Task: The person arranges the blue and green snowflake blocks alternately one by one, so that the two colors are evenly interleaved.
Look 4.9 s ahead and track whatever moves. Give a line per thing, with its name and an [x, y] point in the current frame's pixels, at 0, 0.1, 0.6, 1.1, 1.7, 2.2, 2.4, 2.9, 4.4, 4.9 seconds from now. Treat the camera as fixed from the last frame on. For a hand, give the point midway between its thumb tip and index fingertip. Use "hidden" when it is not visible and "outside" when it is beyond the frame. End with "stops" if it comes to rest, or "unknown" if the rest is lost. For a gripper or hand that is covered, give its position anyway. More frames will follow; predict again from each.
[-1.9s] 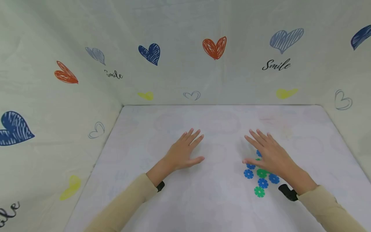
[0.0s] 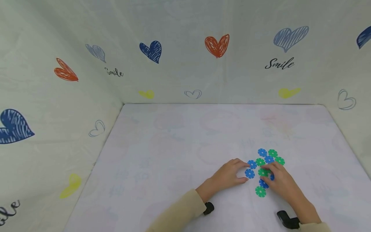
blue snowflake block: [250, 173] [250, 173] [250, 173] [250, 173] [249, 174] [250, 174] [250, 175] [249, 174] [205, 144] [187, 136]
left hand: [249, 174] [250, 175] [251, 176] [251, 176] [250, 176] [251, 177] [251, 177] [249, 177] [204, 146] [186, 138]

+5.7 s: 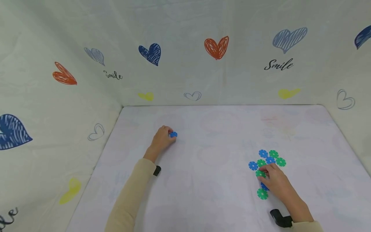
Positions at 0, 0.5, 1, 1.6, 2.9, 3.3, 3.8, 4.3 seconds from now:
green snowflake block: [260, 174] [261, 174] [260, 174] [261, 174] [251, 168] [225, 152] [197, 142] [186, 136]
right hand: [260, 178] [260, 177] [260, 177] [261, 177] [252, 171] [226, 153] [197, 142] [185, 136]

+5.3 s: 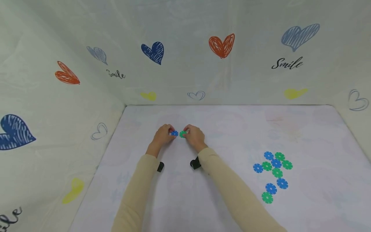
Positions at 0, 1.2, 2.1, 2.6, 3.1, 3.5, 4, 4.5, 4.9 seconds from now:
right hand: [181, 134] [181, 135] [181, 134] [181, 134] [187, 133] [202, 138] [230, 148] [253, 155] [259, 162]

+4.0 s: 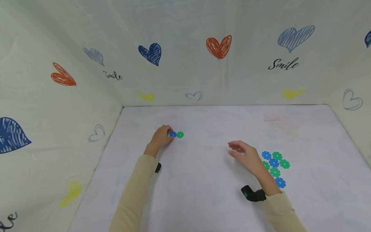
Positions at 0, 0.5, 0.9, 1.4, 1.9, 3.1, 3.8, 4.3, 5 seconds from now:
left hand: [171, 136] [170, 135] [170, 135] [170, 135] [170, 135] [173, 134] [178, 135] stops
right hand: [228, 149] [251, 155] [257, 162] [256, 168] stops

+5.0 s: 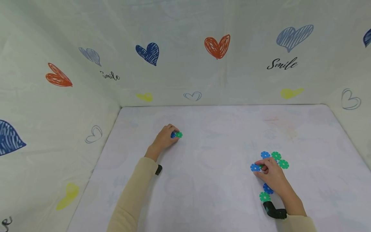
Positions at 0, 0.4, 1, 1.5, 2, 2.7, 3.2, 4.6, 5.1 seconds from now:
blue snowflake block: [255, 168] [255, 168] [254, 168] [247, 160] [223, 149] [197, 138] [189, 136] [186, 135] [186, 135]
right hand: [256, 171] [256, 171] [255, 170] [247, 160] [224, 148] [197, 138] [188, 135] stops

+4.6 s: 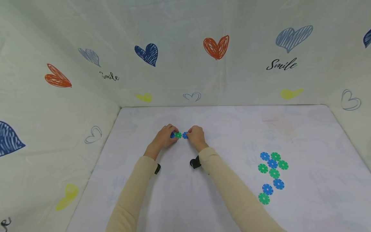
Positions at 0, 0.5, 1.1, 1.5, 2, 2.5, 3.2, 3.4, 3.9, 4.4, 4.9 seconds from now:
right hand: [186, 134] [186, 134] [185, 136] [184, 136] [184, 135] [184, 135] [184, 136] [184, 135] [186, 136] [197, 138] [220, 148]

